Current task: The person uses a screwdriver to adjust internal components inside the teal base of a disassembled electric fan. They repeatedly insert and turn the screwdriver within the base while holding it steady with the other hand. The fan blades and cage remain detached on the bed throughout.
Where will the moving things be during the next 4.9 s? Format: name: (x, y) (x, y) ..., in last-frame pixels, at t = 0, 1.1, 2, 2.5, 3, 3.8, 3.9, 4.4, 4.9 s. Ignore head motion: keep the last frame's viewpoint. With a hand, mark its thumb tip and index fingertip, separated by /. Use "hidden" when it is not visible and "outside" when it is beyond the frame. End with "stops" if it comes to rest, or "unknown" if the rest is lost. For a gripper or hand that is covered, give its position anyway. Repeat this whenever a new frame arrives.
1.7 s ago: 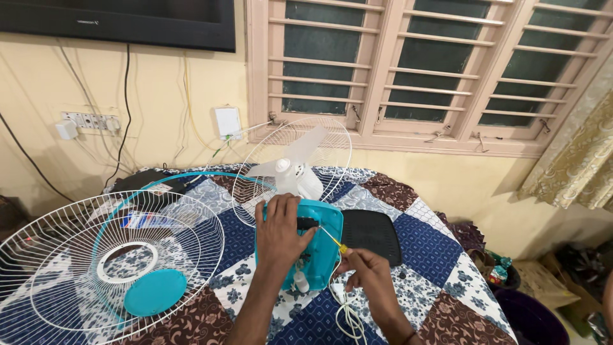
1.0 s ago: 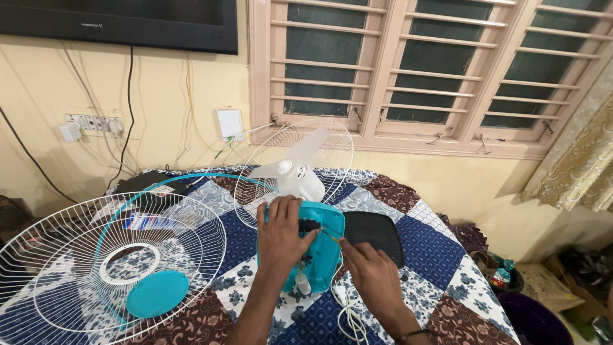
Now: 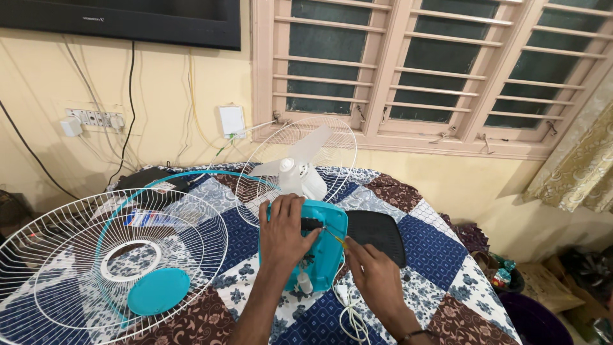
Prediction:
left hand: (319, 232)/(302, 202) (320, 232)/(303, 201) (321, 231)/(302, 200) (321, 233)/(303, 201) (318, 232)/(301, 203) (319, 232)/(302, 202) (319, 233)/(302, 202) (312, 236)/(303, 200) (300, 232)/(302, 199)
right hand: (348, 254)/(347, 237) (342, 264)/(345, 245) (347, 244)/(341, 246) (355, 252)/(345, 256) (344, 257)/(343, 241) (343, 257)/(343, 242) (344, 256)/(343, 242) (339, 252)/(342, 244) (338, 254)/(327, 254)

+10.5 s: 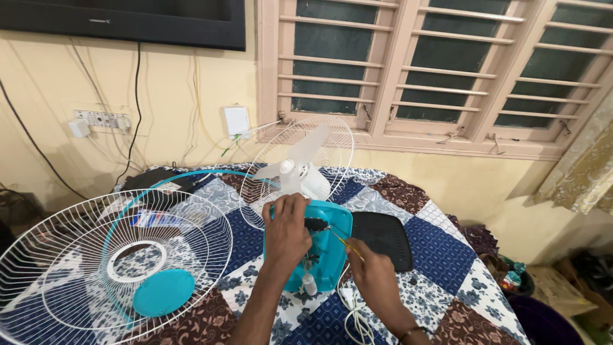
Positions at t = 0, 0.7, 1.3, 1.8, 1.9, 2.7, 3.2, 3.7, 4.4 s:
yellow-handled screwdriver: (348, 245) (382, 284) (384, 288) hidden hidden hidden (398, 296) (383, 296) (395, 301)
left hand: (298, 225)/(306, 203) (303, 231)/(308, 201) (344, 269)/(347, 243) (403, 293)/(407, 281) (401, 295)/(407, 282) (403, 300)/(405, 288) (383, 287)/(386, 278) (325, 284)/(328, 271) (315, 285)/(304, 274)
right hand: (350, 253)/(347, 245) (386, 290)/(385, 284) (388, 295)/(388, 286) (432, 302)/(428, 294) (445, 299)/(442, 292) (431, 312)/(425, 304) (429, 306)/(431, 305) (396, 291)/(396, 283) (346, 273)/(343, 269)

